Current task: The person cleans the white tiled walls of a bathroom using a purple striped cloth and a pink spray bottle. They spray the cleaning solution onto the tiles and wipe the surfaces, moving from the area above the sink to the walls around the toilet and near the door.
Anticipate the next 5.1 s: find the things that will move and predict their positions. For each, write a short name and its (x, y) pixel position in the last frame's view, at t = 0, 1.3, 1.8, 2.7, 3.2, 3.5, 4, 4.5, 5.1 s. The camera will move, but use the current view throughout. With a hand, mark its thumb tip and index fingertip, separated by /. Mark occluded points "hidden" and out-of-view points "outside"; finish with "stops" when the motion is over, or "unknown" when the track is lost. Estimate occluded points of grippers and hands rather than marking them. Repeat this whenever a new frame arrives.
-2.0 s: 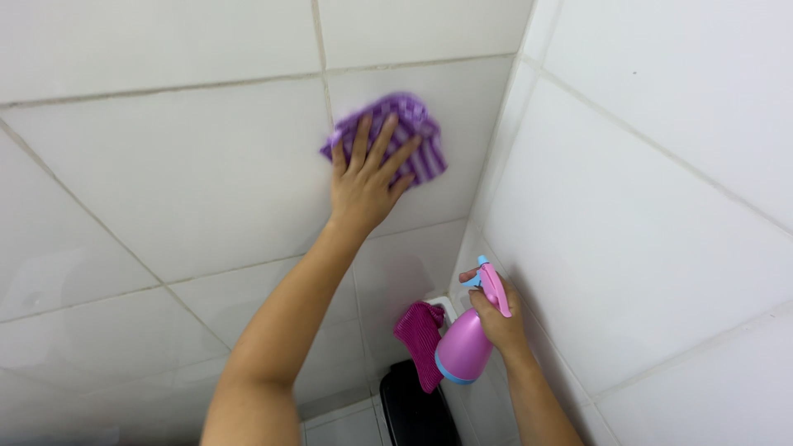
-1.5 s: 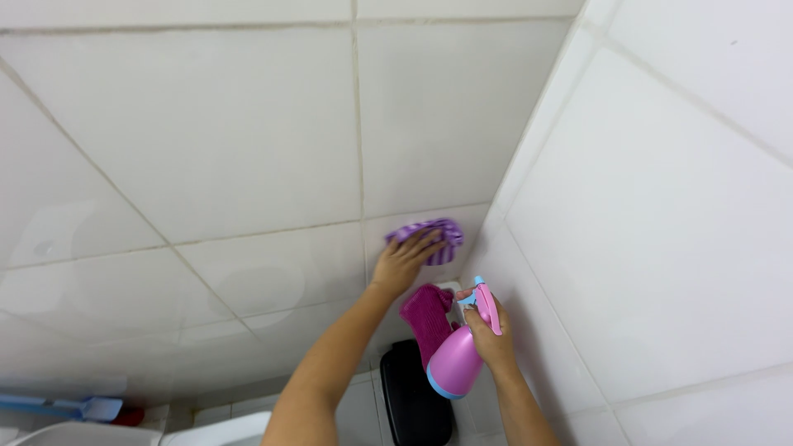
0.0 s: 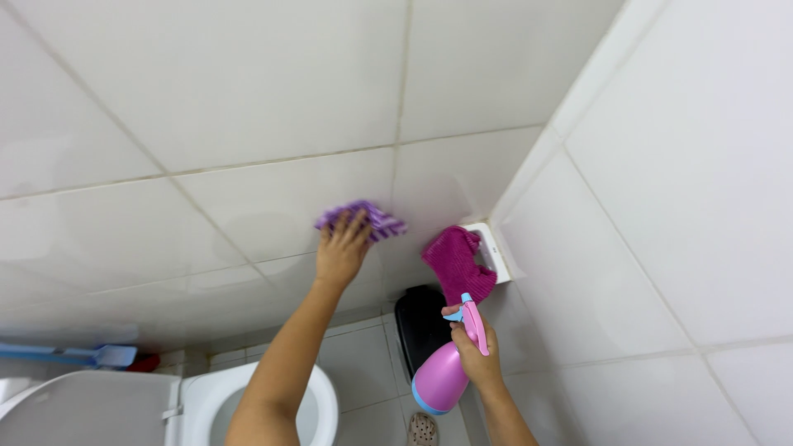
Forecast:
purple striped cloth: (361, 221) (238, 238) (91, 208) outside outside outside outside (189, 247) (123, 224)
pink spray bottle: (447, 365) (298, 390) (281, 382) (100, 426) (31, 438) (99, 431) (177, 411) (268, 382) (309, 382)
left hand: (373, 242)/(375, 220) (263, 255)/(250, 235) (132, 217)/(78, 196) outside outside outside outside (223, 256)/(201, 235) (175, 232)/(132, 211)
right hand: (457, 334)/(446, 314) (299, 350)/(285, 334) (277, 340)/(261, 328) (97, 382)/(75, 369) (35, 394)/(16, 378) (100, 386)/(86, 371) (181, 368)/(170, 353) (270, 343)/(260, 326) (310, 345)/(296, 330)

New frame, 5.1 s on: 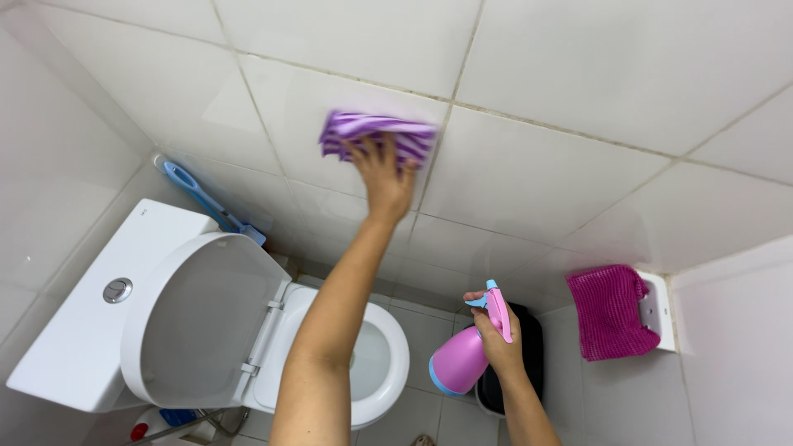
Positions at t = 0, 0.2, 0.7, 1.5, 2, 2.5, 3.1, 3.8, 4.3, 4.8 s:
purple striped cloth: (378, 139) (429, 172) (324, 178) (359, 222) (371, 246) (425, 237) (485, 237) (531, 258) (491, 280) (381, 224)
pink spray bottle: (466, 349) (449, 352) (391, 366) (396, 333) (413, 324) (426, 323) (453, 332) (485, 345) (469, 341) (433, 326)
left hand: (414, 163)/(385, 130) (452, 208)/(447, 178) (342, 191)/(325, 169) (375, 233)/(358, 214) (385, 258)/(376, 241) (431, 259)/(433, 242) (483, 261)/(494, 247) (526, 270)/(541, 266) (473, 283)/(489, 283) (392, 238)/(391, 224)
right hand: (479, 317)/(471, 297) (466, 322)/(460, 301) (407, 339)/(403, 319) (402, 314)/(398, 300) (416, 305)/(414, 296) (433, 310)/(432, 299) (466, 320)/(467, 308) (500, 335)/(502, 323) (483, 329)/(484, 319) (440, 314)/(438, 303)

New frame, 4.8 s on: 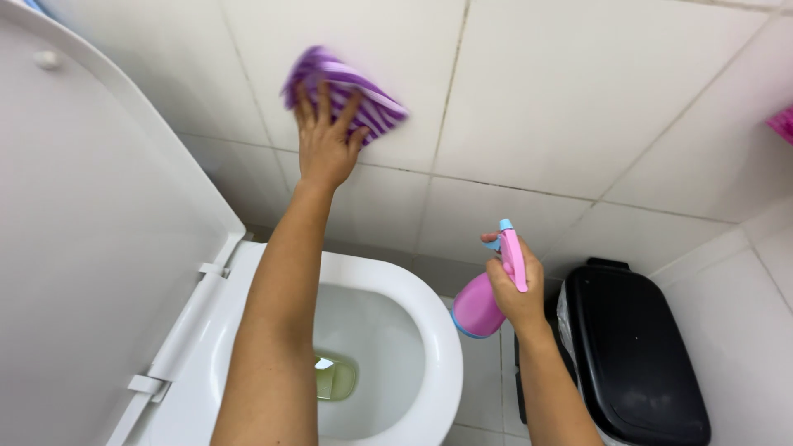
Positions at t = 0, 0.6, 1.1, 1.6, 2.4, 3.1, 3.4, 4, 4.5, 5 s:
purple striped cloth: (342, 99) (475, 194) outside hidden hidden hidden hidden hidden hidden hidden
pink spray bottle: (484, 292) (613, 337) outside hidden hidden hidden hidden hidden hidden hidden
left hand: (370, 129)/(362, 97) (477, 176)/(482, 187) outside unknown
right hand: (495, 263)/(487, 240) (641, 294)/(637, 265) outside unknown

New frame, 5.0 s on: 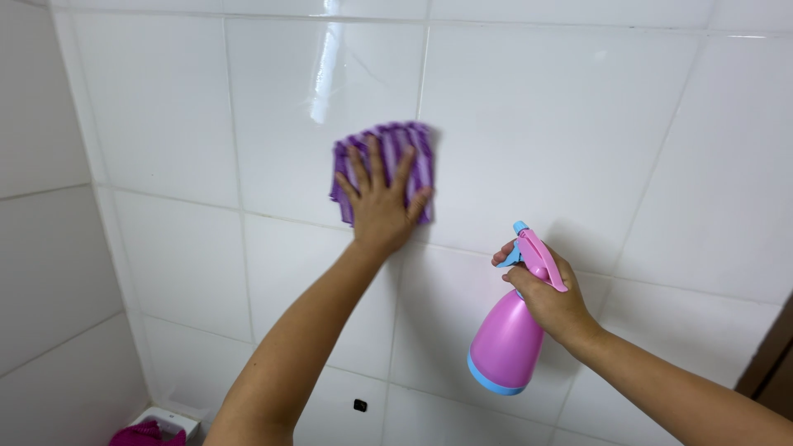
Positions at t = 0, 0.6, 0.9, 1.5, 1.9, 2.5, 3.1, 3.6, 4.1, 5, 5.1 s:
purple striped cloth: (384, 172) (514, 204) (391, 205) (545, 161) (645, 162) (751, 155) (641, 230) (525, 252) (508, 333) (350, 306) (342, 278)
pink spray bottle: (509, 326) (556, 403) (588, 418) (741, 440) outside outside outside outside outside outside outside
left hand: (434, 195)/(416, 153) (544, 249)/(559, 205) (425, 245)/(434, 208) (582, 200)/(595, 158) (690, 188)/(696, 139) (787, 202)/outside (675, 251)/(669, 218) (572, 277)/(563, 249) (540, 365)/(543, 335) (391, 316)/(363, 287) (385, 279)/(351, 256)
right hand: (511, 274)/(500, 261) (555, 341)/(538, 319) (577, 350)/(554, 327) (714, 366)/(688, 343) (785, 367)/(753, 344) outside/(791, 317) (789, 396)/(766, 372) (717, 443)/(696, 420) outside/(677, 431) outside outside

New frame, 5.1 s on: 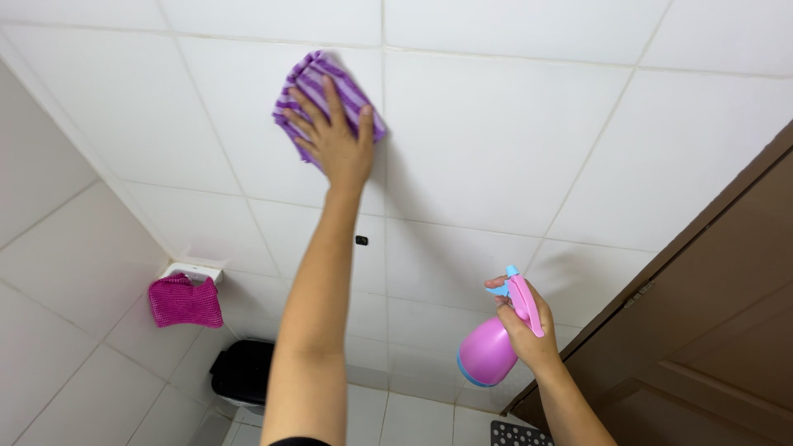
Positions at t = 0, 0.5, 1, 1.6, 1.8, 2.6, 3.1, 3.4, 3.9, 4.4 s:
purple striped cloth: (327, 109) (403, 212) (504, 253) (614, 225) (542, 262) (434, 201) (360, 187) (301, 86) (334, 195) (215, 46)
pink spray bottle: (493, 339) (540, 353) (635, 355) (670, 340) (658, 349) (494, 318) (422, 269) (378, 224) (366, 214) (391, 210)
left hand: (377, 114)/(337, 82) (441, 227)/(425, 199) (531, 271)/(527, 247) (625, 248)/(640, 221) (557, 279)/(566, 257) (460, 209)/(437, 184) (388, 194)/(362, 170) (341, 107)/(313, 70) (357, 204)/(337, 178) (251, 35)/(214, 13)
right hand: (503, 306)/(493, 285) (557, 322)/(550, 299) (645, 321)/(636, 300) (683, 308)/(674, 285) (671, 315)/(660, 294) (500, 289)/(489, 271) (430, 243)/(420, 225) (387, 199)/(376, 181) (374, 189)/(362, 172) (396, 174)/(389, 159)

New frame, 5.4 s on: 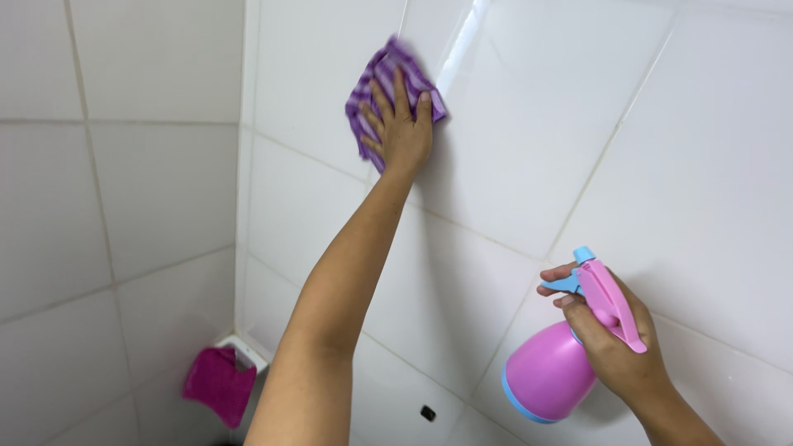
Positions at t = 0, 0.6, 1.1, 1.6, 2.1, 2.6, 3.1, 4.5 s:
purple striped cloth: (393, 105) (412, 42) (338, 129) (295, 144) (319, 216) (346, 287) (371, 259) (279, 214)
pink spray bottle: (555, 356) (505, 315) (410, 280) (398, 282) (398, 310) (407, 377) (380, 369) (368, 373)
left hand: (450, 101)/(429, 66) (463, 59)/(446, 17) (373, 152)/(364, 118) (331, 152)/(313, 125) (346, 230)/(330, 206) (368, 304)/(359, 278) (378, 281)/(375, 246) (308, 228)/(283, 202)
right hand: (567, 299)/(554, 273) (515, 262)/(506, 239) (418, 233)/(413, 212) (410, 237)/(402, 220) (416, 269)/(410, 255) (427, 337)/(422, 320) (401, 332)/(396, 313) (381, 335)/(372, 319)

